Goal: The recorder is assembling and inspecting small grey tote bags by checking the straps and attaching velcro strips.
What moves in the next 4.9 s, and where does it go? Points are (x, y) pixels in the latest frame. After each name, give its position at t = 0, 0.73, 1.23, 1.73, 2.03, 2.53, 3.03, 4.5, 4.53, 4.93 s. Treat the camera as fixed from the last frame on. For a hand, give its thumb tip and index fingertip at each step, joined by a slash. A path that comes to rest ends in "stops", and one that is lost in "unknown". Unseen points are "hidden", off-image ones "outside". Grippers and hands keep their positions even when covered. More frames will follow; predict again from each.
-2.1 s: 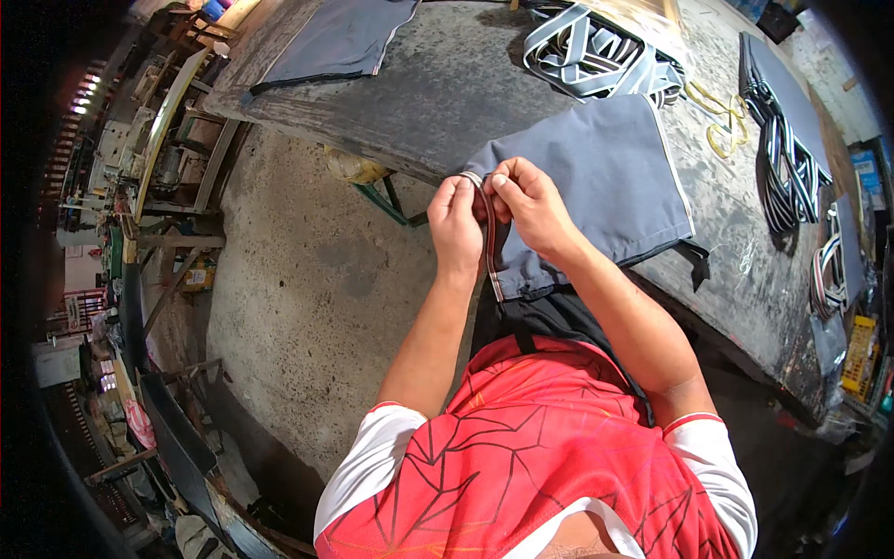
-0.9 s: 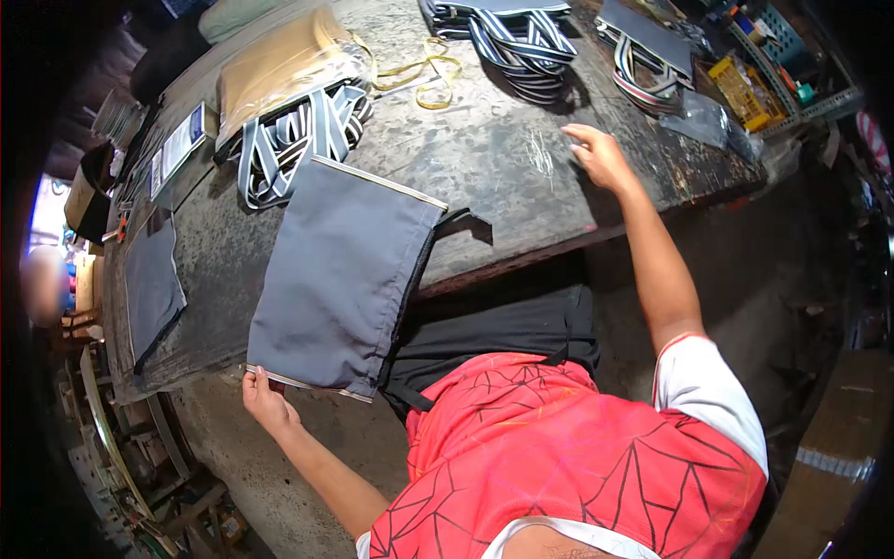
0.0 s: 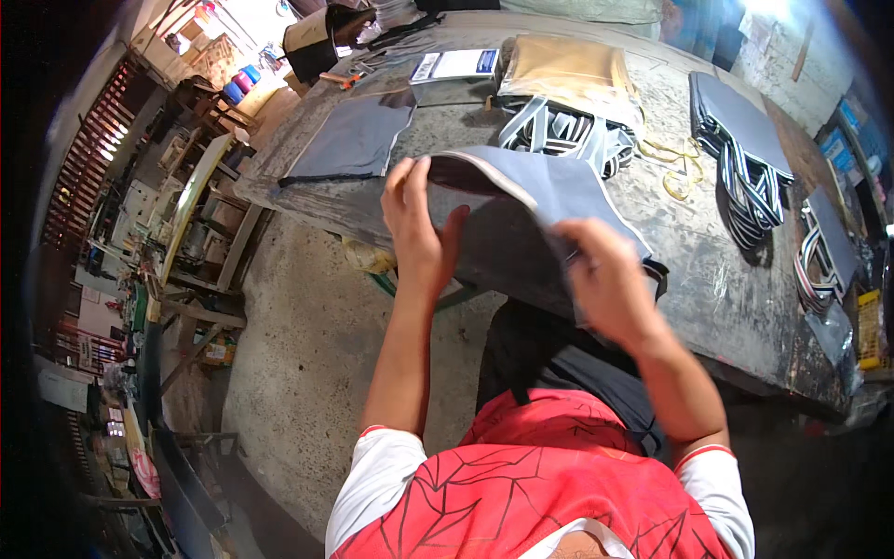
grey fabric bag with beige piping: (524, 224) (571, 191) (558, 169) (568, 154) (581, 164) (581, 167) (588, 183) (559, 157) (559, 157) (560, 128)
left hand: (447, 207)/(410, 168) (435, 67)/(451, 89) (412, 32)/(417, 27) (393, 36)/(410, 37) (402, 58)/(423, 68) (408, 74)/(418, 85) (427, 109)/(437, 117) (375, 66)/(388, 70) (375, 64)/(388, 68) (313, 30)/(327, 36)
right hand: (579, 258)/(556, 229) (706, 190)/(701, 159) (730, 171)/(724, 163) (752, 153)/(747, 147) (756, 147)/(750, 142) (753, 146)/(749, 138) (747, 140)/(745, 131) (715, 114)/(712, 94) (716, 112)/(712, 93) (729, 107)/(717, 89)

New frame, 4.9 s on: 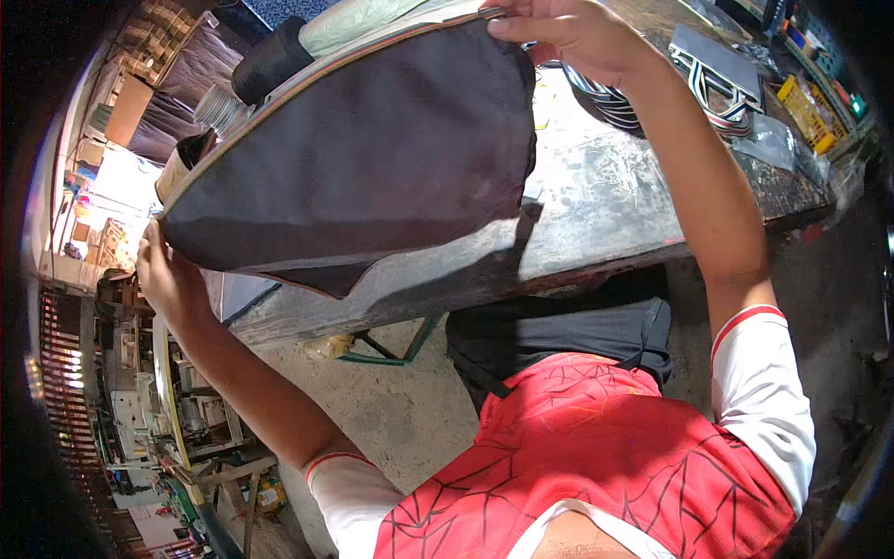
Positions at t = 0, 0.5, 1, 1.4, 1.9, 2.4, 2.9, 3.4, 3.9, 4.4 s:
grey fabric bag with beige piping: (377, 157) (418, 233) stops
thin green smouldering stick: hidden hidden hidden hidden (748, 214) (778, 299) (721, 261) (600, 202) (516, 234) (574, 197)
left hand: (150, 221)/(165, 213) (448, 189)/(422, 162) (474, 245)/(459, 221) (490, 253)/(486, 237) (483, 249)/(483, 237) (487, 249)/(492, 236) (498, 246)/(501, 234) (495, 244)/(495, 242) (490, 244)/(488, 241) (534, 226)/(531, 230)
right hand: (488, 29)/(476, 20) (527, 178)/(531, 175) (685, 225)/(686, 218) (771, 245)/(773, 238) (749, 208)/(758, 210) (788, 300)/(787, 296) (755, 404)/(753, 403) (620, 212)/(620, 203) (526, 235)/(530, 235) (586, 201)/(590, 197)

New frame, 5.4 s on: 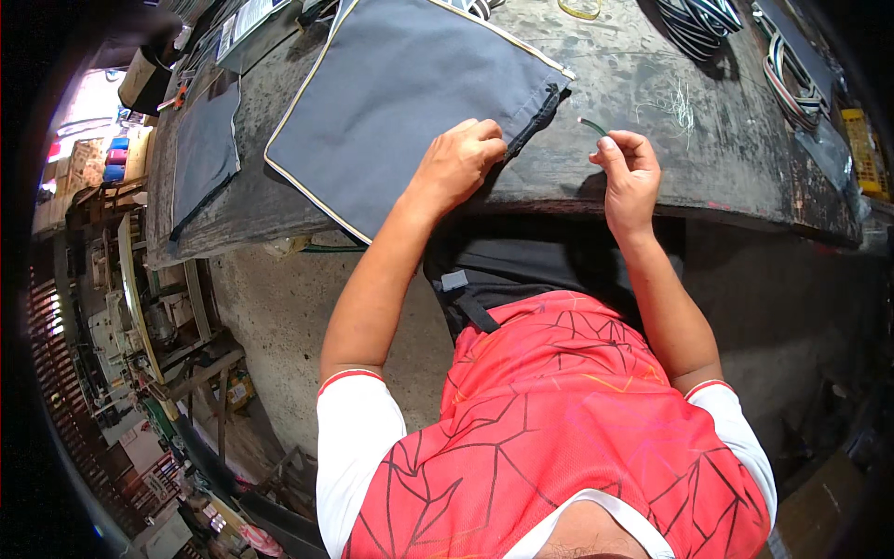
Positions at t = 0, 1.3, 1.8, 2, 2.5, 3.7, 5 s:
thin green smouldering stick: (594, 127) (536, 123) (520, 106) (518, 107) (517, 108) (498, 159) (492, 168)
left hand: (495, 155)/(499, 150) (496, 159)/(484, 157) (494, 154)/(487, 150) (486, 150)/(477, 148) (493, 154)/(486, 153) (478, 158)/(473, 160) (471, 174)/(468, 172)
right hand: (606, 139)/(609, 135) (546, 129)/(551, 129) (534, 111)/(535, 113) (532, 113)/(534, 115) (530, 114)/(532, 115) (517, 157)/(523, 156) (511, 167)/(516, 167)

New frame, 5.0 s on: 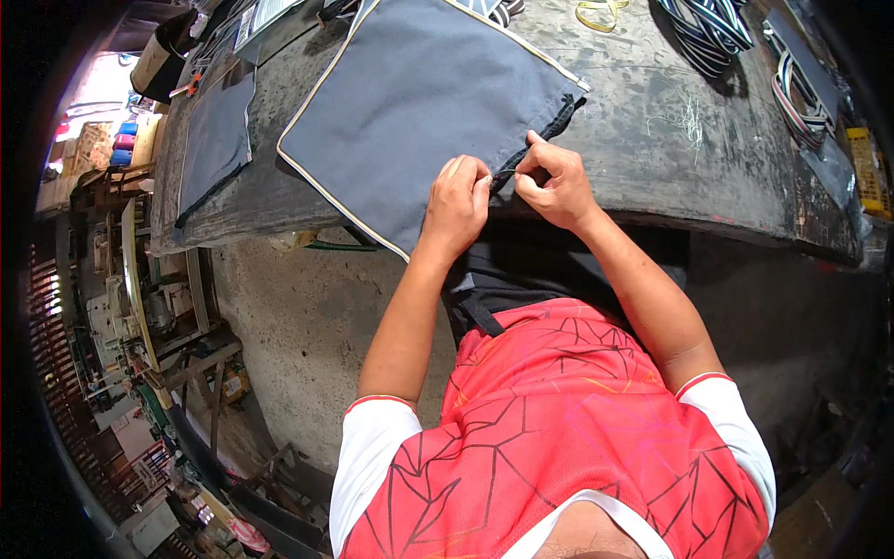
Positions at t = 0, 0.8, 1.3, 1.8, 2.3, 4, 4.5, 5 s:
thin green smouldering stick: (504, 173) (549, 135) (775, 215) (709, 305) (710, 320) (576, 97) (573, 96) (580, 95)
left hand: (484, 178)/(481, 176) (494, 168)/(490, 167) (688, 145)/(700, 127) (506, 157)/(505, 148) (685, 145)/(677, 144) (568, 127)/(564, 110) stops
right hand: (523, 173)/(528, 173) (565, 131)/(569, 134) (779, 229)/(778, 227) (713, 308)/(712, 308) (711, 330)/(710, 333) (590, 96)/(588, 90) (587, 96)/(585, 90) (593, 95)/(592, 90)

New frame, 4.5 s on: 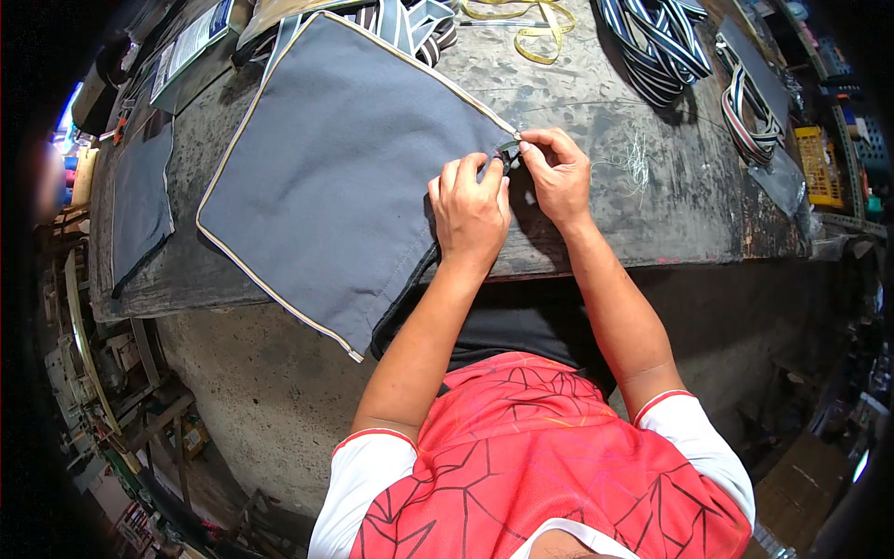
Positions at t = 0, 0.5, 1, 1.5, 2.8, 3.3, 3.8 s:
thin green smouldering stick: (508, 145) (517, 143) (517, 138) (570, 157) (526, 126) stops
right hand: (525, 144)/(522, 138) (531, 142)/(530, 136) (535, 138)/(534, 131) (578, 169)/(582, 163) (542, 127)/(541, 123) stops

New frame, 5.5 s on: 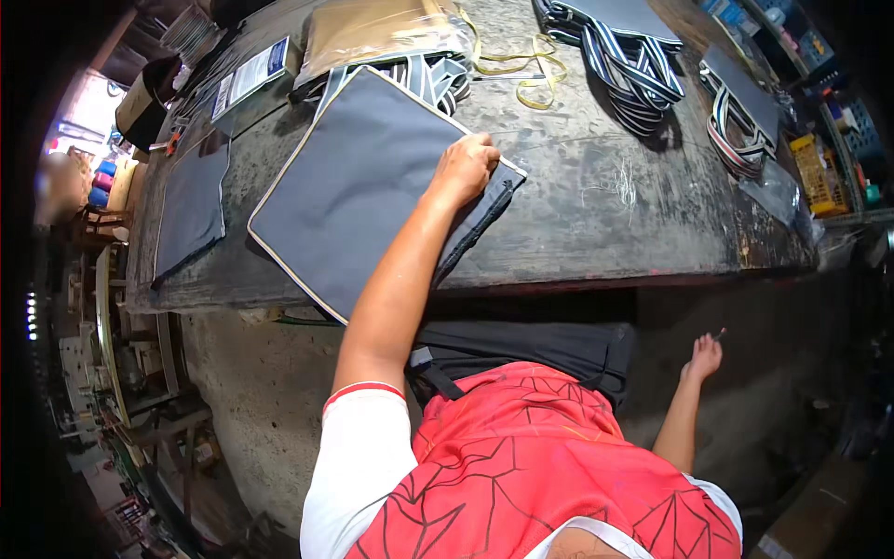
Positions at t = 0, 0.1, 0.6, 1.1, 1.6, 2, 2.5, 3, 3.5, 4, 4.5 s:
grey fabric bag with beige piping: (374, 196) (384, 189) (377, 193) (380, 197) (377, 196) (335, 184) (371, 194) (374, 189) (373, 194) stops
thin green smouldering stick: (719, 334) (698, 380) (669, 380) (677, 378) (689, 396) (471, 126) (497, 150) (497, 149) (514, 138) (692, 209) (722, 315)
left hand: (491, 160)/(491, 162) (490, 167)/(490, 166) (485, 167)/(493, 160) (493, 158)/(491, 157) (492, 147)/(488, 144) (484, 147)/(482, 146) (484, 149)/(484, 146) (485, 147)/(484, 145) (481, 147)/(483, 143) (572, 193)/(573, 190) (502, 165)/(502, 163)
right hand: (711, 331)/(713, 328) (687, 382)/(686, 379) (662, 389)/(666, 386) (667, 385)/(669, 382) (682, 399)/(684, 397) (691, 248)/(699, 238) (511, 146)/(512, 148) (509, 148)/(510, 149) (525, 139)/(524, 140) (688, 226)/(693, 220) (717, 325)/(720, 323)

